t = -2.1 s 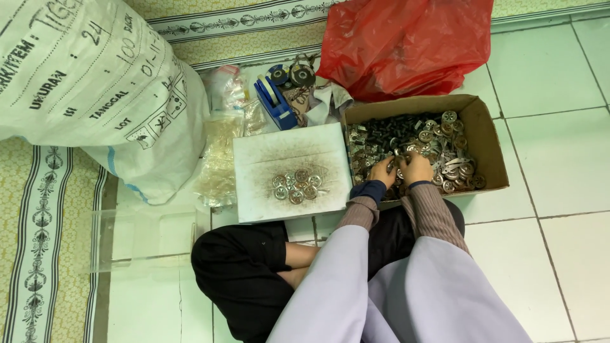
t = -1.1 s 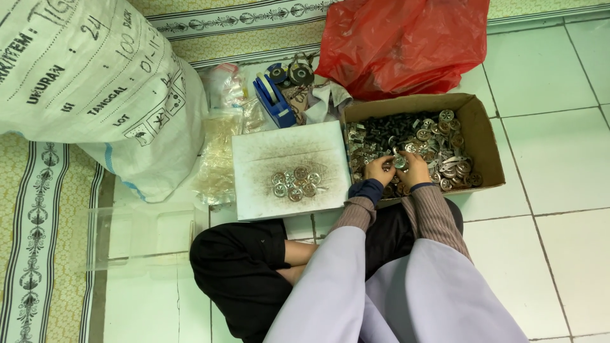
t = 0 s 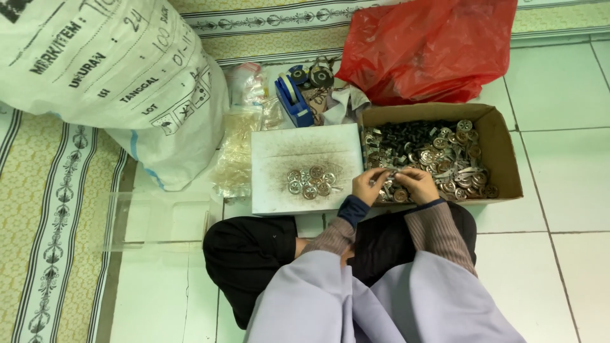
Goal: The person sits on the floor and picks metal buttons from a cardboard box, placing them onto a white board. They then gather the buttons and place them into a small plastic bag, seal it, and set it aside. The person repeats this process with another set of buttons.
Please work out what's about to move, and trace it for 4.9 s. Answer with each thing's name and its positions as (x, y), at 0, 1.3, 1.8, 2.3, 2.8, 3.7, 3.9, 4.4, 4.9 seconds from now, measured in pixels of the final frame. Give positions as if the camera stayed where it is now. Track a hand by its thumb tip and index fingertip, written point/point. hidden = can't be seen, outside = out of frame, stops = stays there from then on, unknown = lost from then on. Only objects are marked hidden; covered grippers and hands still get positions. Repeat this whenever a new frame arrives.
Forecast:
small clear plastic bag: hidden hidden (234, 148) (233, 150) (289, 166) (303, 170) (308, 165) (297, 167) (274, 172)
left hand: (390, 172)/(388, 170) (303, 190)/(299, 173) (251, 170)/(244, 158) (233, 172)/(229, 168) (298, 202)/(297, 206) (294, 192)/(287, 182) (290, 192)/(287, 187) (242, 183)/(224, 184) (300, 181)/(294, 179)
right hand: (393, 174)/(396, 172) (301, 184)/(302, 165) (319, 170)/(327, 156) (318, 169)/(327, 158) (316, 187)/(322, 160) (320, 160)/(320, 160) (330, 150)/(331, 153) (332, 164)/(339, 153) (295, 194)/(296, 186)

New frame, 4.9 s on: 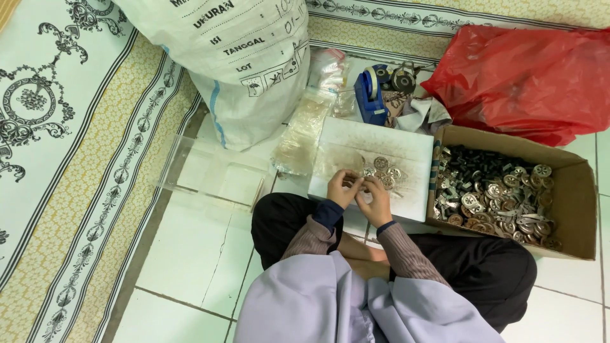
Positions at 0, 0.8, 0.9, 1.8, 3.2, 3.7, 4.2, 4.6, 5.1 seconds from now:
small clear plastic bag: (341, 162) (336, 163) (336, 163) (346, 154) (349, 153) (348, 156) (354, 156) (355, 154) (328, 149)
round metal button: hidden hidden (360, 183) (364, 156) hidden hidden hidden hidden hidden
round metal button: (371, 182) (371, 182) (371, 182) (371, 182) (379, 171) (370, 160) (367, 157) (362, 142) hidden
left hand: (363, 178)/(357, 175) (341, 176)/(340, 173) (342, 176)/(341, 172) (359, 158)/(356, 157) (353, 151)/(350, 150) (365, 157)/(363, 156) (356, 147)/(354, 147) (356, 143)/(355, 141) (319, 127)/(319, 130)
right hand: (355, 189)/(358, 182) (358, 187)/(353, 170) (358, 186)/(355, 168) (360, 161)/(365, 147) (374, 169)/(378, 164) (371, 162)/(375, 150) (365, 154)/(369, 136) (361, 146)/(369, 134) (367, 164)/(366, 153)

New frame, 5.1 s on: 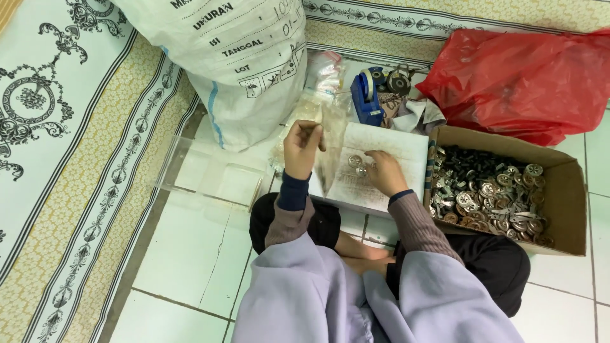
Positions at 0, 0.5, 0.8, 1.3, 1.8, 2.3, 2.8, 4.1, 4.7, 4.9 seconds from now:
small clear plastic bag: (329, 148) (335, 137) (342, 147) (355, 156) (316, 141) (332, 146) (348, 155) (345, 136) (370, 160) (367, 162)
round metal button: (360, 171) (360, 170) (363, 173) (367, 139) hidden hidden hidden hidden hidden hidden
round metal button: (355, 161) (355, 161) (355, 161) (355, 161) (355, 161) (352, 166) (379, 134) hidden hidden hidden
round metal button: hidden hidden hidden hidden hidden (386, 172) (386, 172) (384, 174) (390, 139) (370, 142)
left hand: (320, 126)/(320, 129) (327, 137)/(327, 137) (331, 140)/(331, 140) (348, 147)/(348, 148) (294, 133)/(299, 130) (326, 143)/(324, 142) (344, 149)/(342, 149) (340, 140)/(339, 142) (375, 153)/(375, 153) (368, 148)/(368, 149)
right hand: (366, 164)/(365, 154) (365, 177)/(367, 163) (366, 180)/(369, 169) (378, 135)/(383, 132) (372, 140)/(372, 136) (351, 173)/(351, 160) (387, 132)/(382, 128) (375, 179)/(380, 169) (388, 135)/(397, 126) (374, 141)/(376, 133)

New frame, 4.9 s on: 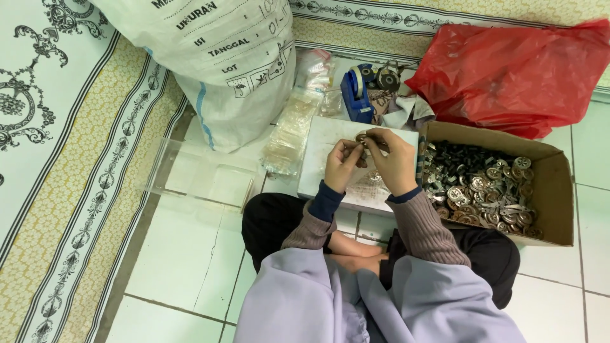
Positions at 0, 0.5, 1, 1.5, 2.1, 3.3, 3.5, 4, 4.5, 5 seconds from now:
small clear plastic bag: (360, 160) (341, 130) (333, 143) (337, 146) (353, 153) (340, 140) (353, 149) (382, 135) (351, 149) (370, 154)
left hand: (361, 146)/(362, 147) (320, 136)/(319, 134) (317, 138)/(316, 137) (320, 139)/(319, 140) (344, 147)/(343, 146) (324, 134)/(322, 136) (343, 146)/(341, 145) (356, 174)/(355, 162) (350, 176)/(350, 173) (355, 170)/(358, 155)
right hand: (367, 139)/(368, 131) (393, 130)/(391, 122) (367, 181)/(374, 171) (370, 180)/(382, 174) (366, 169)/(376, 160) (360, 169)/(361, 142) (338, 179)/(341, 173) (372, 166)/(358, 158) (381, 168)/(381, 160) (378, 166)/(385, 166)

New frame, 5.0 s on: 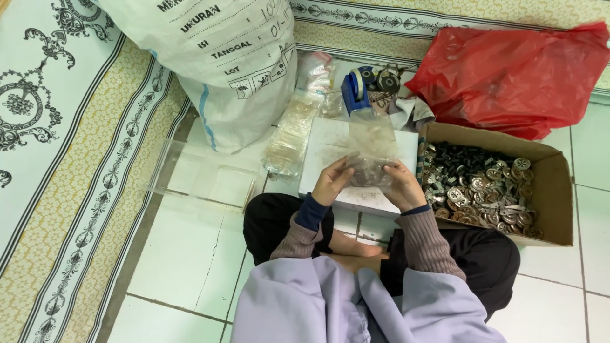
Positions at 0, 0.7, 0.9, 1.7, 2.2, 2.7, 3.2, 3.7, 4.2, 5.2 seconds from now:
small clear plastic bag: (371, 152) (364, 139) (362, 137) (370, 160) (374, 171) (375, 179) (380, 179) (377, 177) (377, 159) (378, 151)
left hand: (355, 168)/(359, 154) (364, 180)/(361, 164) (369, 174)/(367, 163) (362, 168)/(365, 164) (372, 169)/(373, 169) (364, 164)/(364, 161) (367, 165)/(367, 162) (369, 167)/(366, 161) (370, 147)/(367, 142) (373, 117)/(373, 110)
right hand: (379, 165)/(386, 164) (367, 183)/(371, 163) (368, 183)/(369, 161) (388, 171)/(382, 167) (392, 170)/(388, 166) (398, 168)/(393, 164) (403, 171)/(401, 164) (399, 172)/(398, 161) (390, 155)/(385, 148) (398, 124)/(398, 117)

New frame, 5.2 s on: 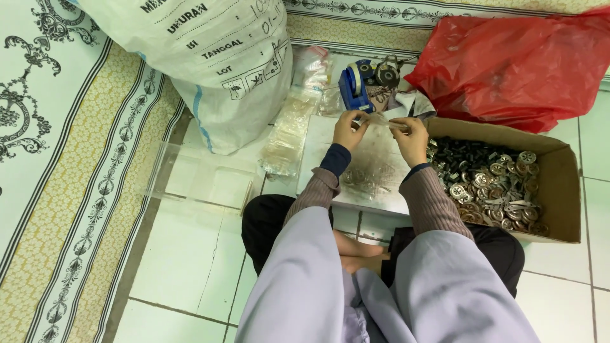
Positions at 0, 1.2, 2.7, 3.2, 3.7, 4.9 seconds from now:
small clear plastic bag: (373, 155) (366, 173) (362, 175) (364, 176) (362, 184) (362, 184)
left hand: (368, 120)/(367, 112) (353, 194)/(354, 183) (364, 152)/(360, 134) (361, 147)/(349, 125) (358, 145)/(356, 139) (345, 147)/(347, 150)
right hand: (393, 126)/(393, 119) (362, 201)/(359, 187) (369, 156)/(382, 140) (375, 139)/(380, 133) (377, 148)/(377, 139) (377, 153)/(374, 152)

